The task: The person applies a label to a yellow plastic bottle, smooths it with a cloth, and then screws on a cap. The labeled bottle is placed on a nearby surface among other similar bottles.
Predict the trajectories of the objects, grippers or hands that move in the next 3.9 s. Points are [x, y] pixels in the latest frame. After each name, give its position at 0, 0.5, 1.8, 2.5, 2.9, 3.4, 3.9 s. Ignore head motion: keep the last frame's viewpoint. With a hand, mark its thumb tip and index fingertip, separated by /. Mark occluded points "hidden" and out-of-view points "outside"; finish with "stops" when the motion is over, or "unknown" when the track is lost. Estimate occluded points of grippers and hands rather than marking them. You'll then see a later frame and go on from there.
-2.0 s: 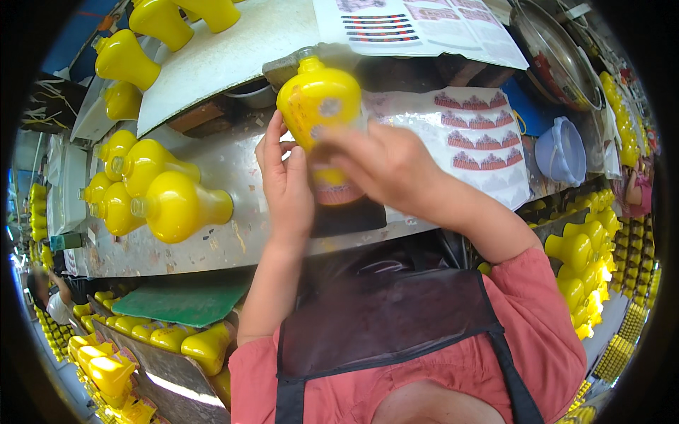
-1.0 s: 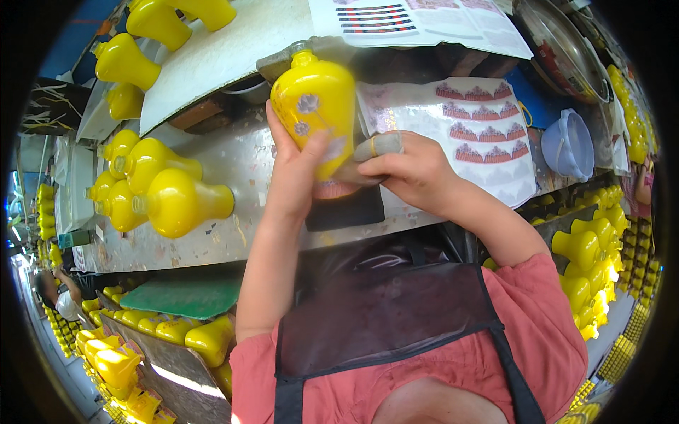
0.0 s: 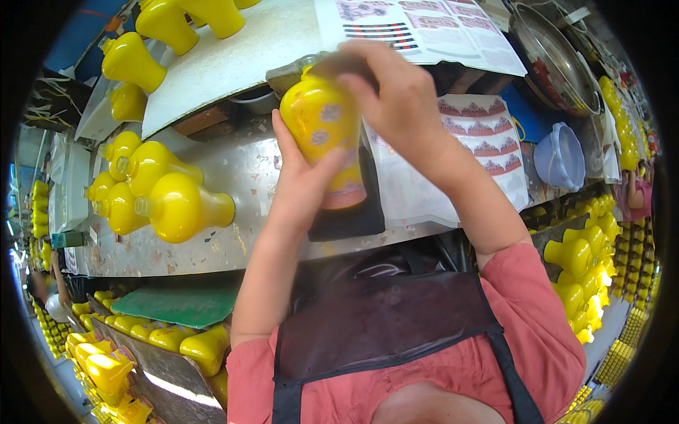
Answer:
flat brown scraper: [339, 68] [368, 172] [326, 181] [336, 146] [319, 105] [339, 98] [313, 67]
left hand: [340, 149]/[281, 113] [307, 141]/[289, 110] [301, 156]/[287, 120] [286, 112]/[285, 97] [333, 125]/[273, 90] [298, 97]/[304, 82] [319, 98]/[303, 77]
right hand: [344, 86]/[343, 62] [374, 173]/[381, 166] [348, 212]/[322, 196] [342, 145]/[339, 125] [324, 99]/[320, 81] [339, 85]/[332, 64] [315, 60]/[314, 45]

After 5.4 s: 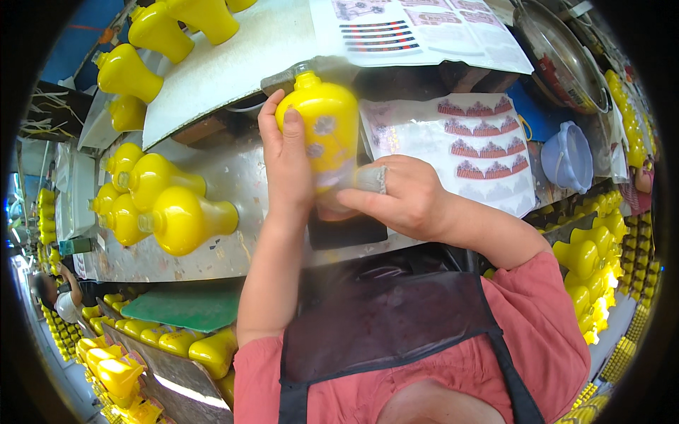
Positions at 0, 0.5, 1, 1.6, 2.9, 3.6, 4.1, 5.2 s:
flat brown scraper: [337, 193] [361, 152] [359, 148] [329, 109] [376, 105] [335, 199] [369, 113] [314, 74]
left hand: [284, 111]/[286, 94] [304, 139]/[269, 110] [341, 158]/[269, 120] [354, 161]/[274, 116] [296, 114]/[288, 96] [304, 113]/[288, 93] [301, 113]/[289, 92] [318, 106]/[294, 84]
right hand: [363, 187]/[348, 184] [374, 165]/[374, 152] [369, 142]/[374, 118] [341, 106]/[337, 77] [373, 117]/[378, 103] [352, 211]/[342, 205] [367, 122]/[375, 102] [319, 67]/[315, 49]

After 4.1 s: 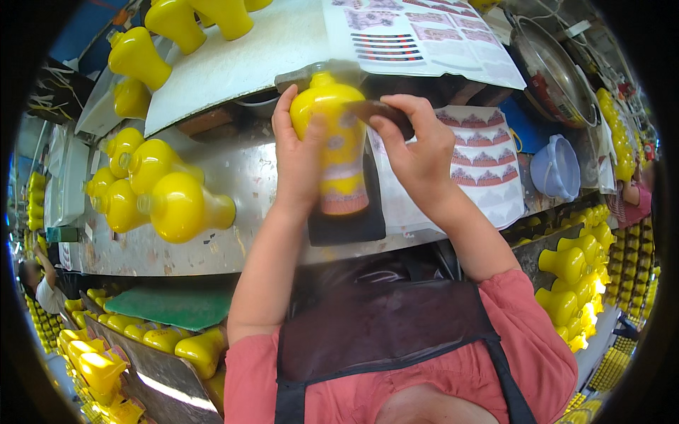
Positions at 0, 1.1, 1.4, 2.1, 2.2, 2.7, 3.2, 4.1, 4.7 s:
flat brown scraper: [377, 114] [329, 74] [330, 130] [344, 197] [361, 162] [377, 145] [375, 143] [344, 79] [344, 78]
left hand: [312, 110]/[299, 91] [328, 105]/[305, 84] [313, 87]/[314, 82] [312, 91]/[307, 86] [295, 93]/[307, 86] [326, 141]/[278, 114] [353, 166]/[279, 123] [357, 162]/[287, 123] [332, 164]/[289, 123]
right hand: [373, 123]/[384, 104] [334, 68]/[332, 51] [349, 149]/[339, 140] [365, 202]/[360, 198] [376, 184]/[374, 180] [381, 149]/[390, 132] [375, 148]/[389, 129] [347, 78]/[347, 65] [345, 86]/[340, 69]

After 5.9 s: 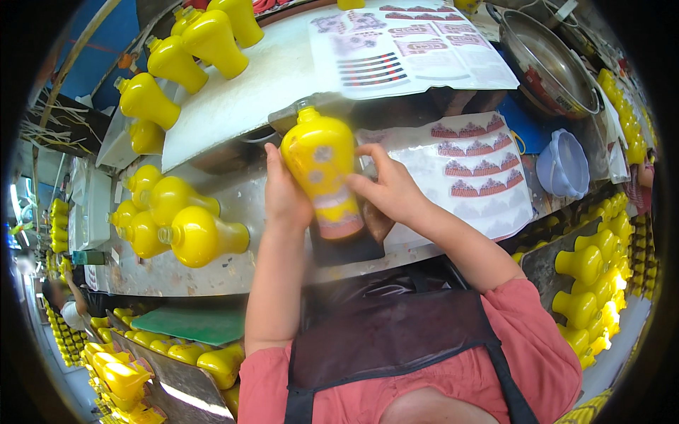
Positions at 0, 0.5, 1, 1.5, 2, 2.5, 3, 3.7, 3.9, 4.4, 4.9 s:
yellow bottle with floral decals: [323, 164] [322, 164] [326, 168] [328, 164] [321, 166] [322, 166] [324, 166] [330, 175] [330, 183] [331, 192] [332, 194]
flat brown scraper: [377, 217] [408, 156] [406, 158] [406, 125] [429, 146] [440, 193] [408, 179] [381, 175] [389, 194] [390, 201] [396, 197]
thin dark decal strip with red marks: [376, 82] [376, 82] [367, 86] [373, 83] [389, 87] [385, 149] [328, 146] [322, 130] [328, 147] [328, 154] [330, 161]
left hand: [267, 144]/[304, 130] [260, 156]/[291, 144] [314, 176]/[279, 146] [328, 167]/[286, 137] [305, 166]/[302, 139] [317, 160]/[286, 130] [306, 150]/[308, 154] [297, 129]/[297, 136] [301, 150]/[294, 151] [302, 156]/[299, 152] [306, 161]/[300, 159]
right hand: [352, 174]/[357, 151] [398, 110]/[399, 88] [400, 112]/[395, 93] [394, 79]/[386, 97] [413, 91]/[406, 97] [397, 146]/[398, 140] [356, 130]/[353, 131] [348, 124]/[354, 126] [357, 136]/[363, 137] [358, 139]/[363, 140] [359, 125]/[356, 120]

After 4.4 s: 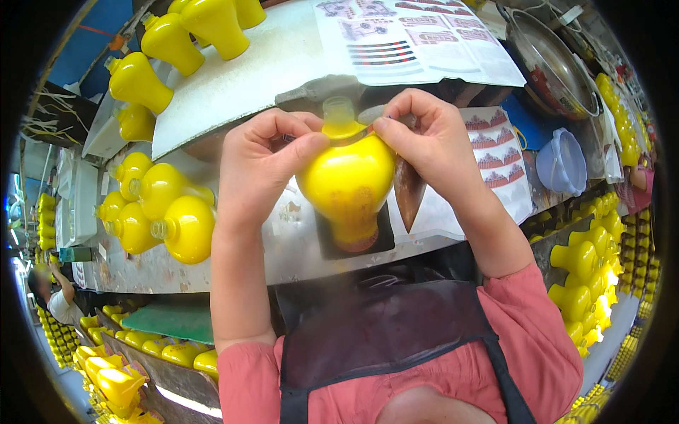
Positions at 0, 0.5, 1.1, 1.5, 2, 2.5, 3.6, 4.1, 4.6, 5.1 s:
flat brown scraper: [408, 191] [415, 187] [419, 186] [417, 183] [424, 189] [421, 195] [423, 199] stops
thin dark decal strip with red marks: [348, 139] [350, 146] [344, 145] [344, 145] [345, 149] [337, 155] [346, 159] stops
left hand: [319, 140]/[313, 136] [323, 146]/[315, 143] [320, 145]/[315, 143] [320, 145]/[314, 141] [320, 150]/[312, 147] [310, 156]/[306, 149] [310, 165]/[310, 154] [330, 166]/[321, 149] [331, 163]/[332, 141] [325, 158]/[328, 142]
right hand: [378, 125]/[381, 126] [380, 111]/[374, 105] [363, 137]/[354, 124] [362, 134]/[350, 123] [362, 142]/[354, 127] [360, 150]/[356, 132] [364, 154]/[360, 137] stops

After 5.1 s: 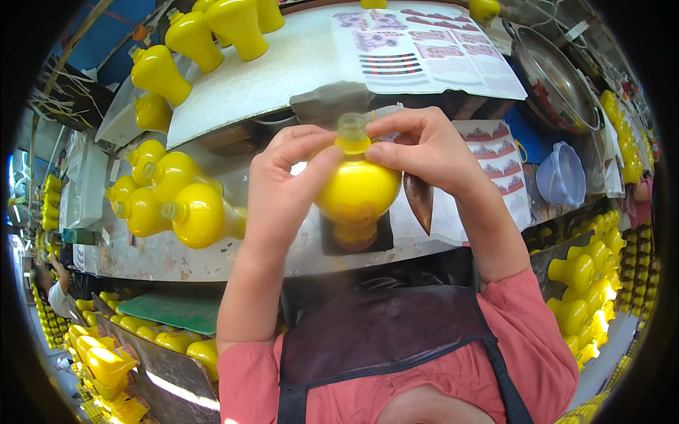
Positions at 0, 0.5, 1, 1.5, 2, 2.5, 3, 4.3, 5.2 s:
yellow bottle with floral decals: [356, 185] [358, 188] [355, 196] [355, 202] [353, 198] [342, 187] [340, 188] [345, 175] [344, 176]
flat brown scraper: [418, 200] [412, 212] [418, 234] [414, 220] [410, 209] [406, 196] [400, 203] [396, 202] [399, 194]
thin dark decal strip with red marks: [354, 156] [357, 163] [361, 172] [357, 165] [349, 168] [331, 169] [333, 168] [333, 147] [332, 148]
left hand: [333, 154]/[337, 140] [357, 143]/[339, 120] [342, 180]/[334, 144] [345, 174]/[332, 155] [332, 173]/[326, 153] [318, 175]/[319, 136] [319, 172]/[316, 136] [326, 152]/[320, 116] [323, 144]/[318, 105]
right hand: [370, 152]/[363, 135] [365, 159]/[368, 143] [385, 166]/[387, 161] [380, 160]/[371, 148] [370, 159]/[363, 144] [351, 155]/[346, 138] [349, 155]/[345, 140] [352, 142]/[352, 128] [351, 141]/[346, 127]

